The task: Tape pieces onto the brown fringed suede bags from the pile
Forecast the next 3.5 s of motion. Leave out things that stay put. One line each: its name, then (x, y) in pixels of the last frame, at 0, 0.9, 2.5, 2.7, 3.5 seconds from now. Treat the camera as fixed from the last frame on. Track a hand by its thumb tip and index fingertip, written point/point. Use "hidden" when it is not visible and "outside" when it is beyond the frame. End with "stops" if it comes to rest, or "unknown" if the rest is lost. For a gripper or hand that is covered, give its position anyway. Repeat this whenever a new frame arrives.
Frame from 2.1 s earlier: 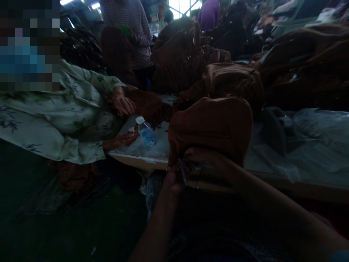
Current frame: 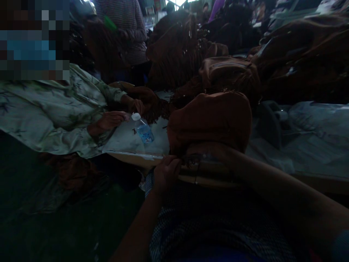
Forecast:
brown fringed suede bag: (209, 130) (209, 129) (206, 133) (205, 132) (195, 125)
left hand: (180, 165)/(181, 162) (180, 166)/(183, 163) (179, 154)/(178, 153) (183, 159)/(182, 157) (189, 132)/(186, 135)

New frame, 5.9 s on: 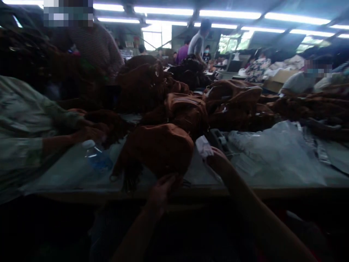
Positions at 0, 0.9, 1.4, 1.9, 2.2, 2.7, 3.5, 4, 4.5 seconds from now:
brown fringed suede bag: (158, 153) (161, 149) (161, 149) (163, 145) (161, 145) (159, 145) stops
small white tissue piece: (204, 147) (190, 180) (178, 168) (183, 171) (178, 177) (176, 181) (177, 184) (171, 185) (177, 184)
left hand: (179, 175)/(181, 174) (190, 179)/(181, 178) (174, 171)/(176, 170) (171, 172)/(171, 174) (169, 172)/(170, 177) (175, 179)/(176, 181) (171, 172)/(172, 172) stops
right hand: (208, 152)/(204, 153) (191, 173)/(195, 179) (182, 164)/(183, 168) (184, 166)/(186, 169) (177, 171)/(177, 175) (171, 172)/(175, 178) (175, 172)/(176, 175) (174, 181)/(170, 178) (175, 172)/(177, 178)

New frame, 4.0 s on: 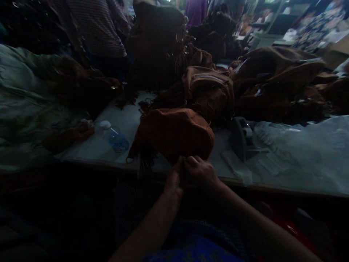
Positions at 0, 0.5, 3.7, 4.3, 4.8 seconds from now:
small white tissue piece: (185, 173) (191, 175) hidden (188, 176) (190, 180)
clear tape strip: hidden hidden hidden (262, 146) (265, 156)
right hand: (188, 170)/(184, 166) (191, 163)/(192, 168) (251, 141)/(245, 139) (268, 142)/(267, 148) (256, 161)/(260, 165)

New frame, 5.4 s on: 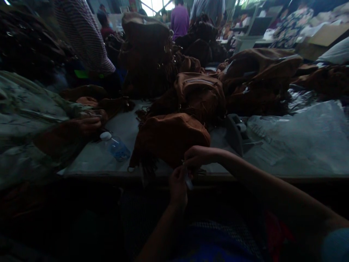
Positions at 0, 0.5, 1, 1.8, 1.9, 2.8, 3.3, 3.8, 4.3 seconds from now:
brown fringed suede bag: (172, 140) (173, 139) (173, 139) (166, 148) stops
small white tissue piece: (187, 177) (190, 176) (190, 177) (187, 187) (188, 187) (185, 182) (186, 185) stops
clear tape strip: (184, 162) (186, 163) (187, 164) (181, 176) (181, 175) (177, 178) (179, 177) stops
left hand: (186, 165)/(188, 168) (188, 165)/(189, 166) (188, 167)/(184, 168) (185, 177)/(185, 178) (185, 177)/(184, 177) (175, 180)/(176, 178) (179, 176)/(177, 179) (181, 177)/(176, 179) (182, 178)/(177, 177)
right hand: (185, 166)/(190, 167) (186, 165)/(191, 166) (188, 165)/(192, 167) (184, 175)/(183, 179) (184, 176)/(183, 178) (182, 174)/(181, 178) (180, 177)/(180, 179) (179, 172)/(184, 180) (182, 172)/(183, 176)

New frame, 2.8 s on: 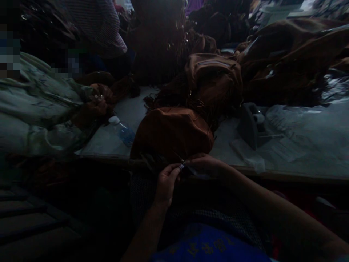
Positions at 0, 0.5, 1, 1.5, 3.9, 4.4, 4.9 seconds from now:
brown fringed suede bag: (172, 136) (173, 136) (174, 136) (173, 136) outside (337, 29) (337, 29)
brown fringed suede bag: (210, 84) (210, 84) (210, 84) (210, 84) (210, 84) (204, 90) (206, 74)
left hand: (180, 168)/(182, 166) (184, 164)/(182, 167) (187, 165)/(181, 167) (188, 167)/(182, 165) unknown
right hand: (188, 163)/(186, 167) (186, 165)/(185, 167) (185, 160)/(190, 169) (188, 161)/(189, 164) (346, 2)/(338, 4) (238, 70)/(236, 76) (248, 11)/outside

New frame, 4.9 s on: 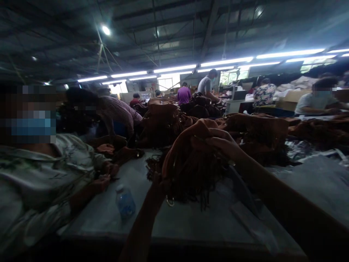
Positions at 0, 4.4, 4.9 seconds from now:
brown fringed suede bag: (194, 160) (155, 206) (149, 209)
left hand: (158, 174)/(162, 170) (160, 248)/(162, 245) unknown

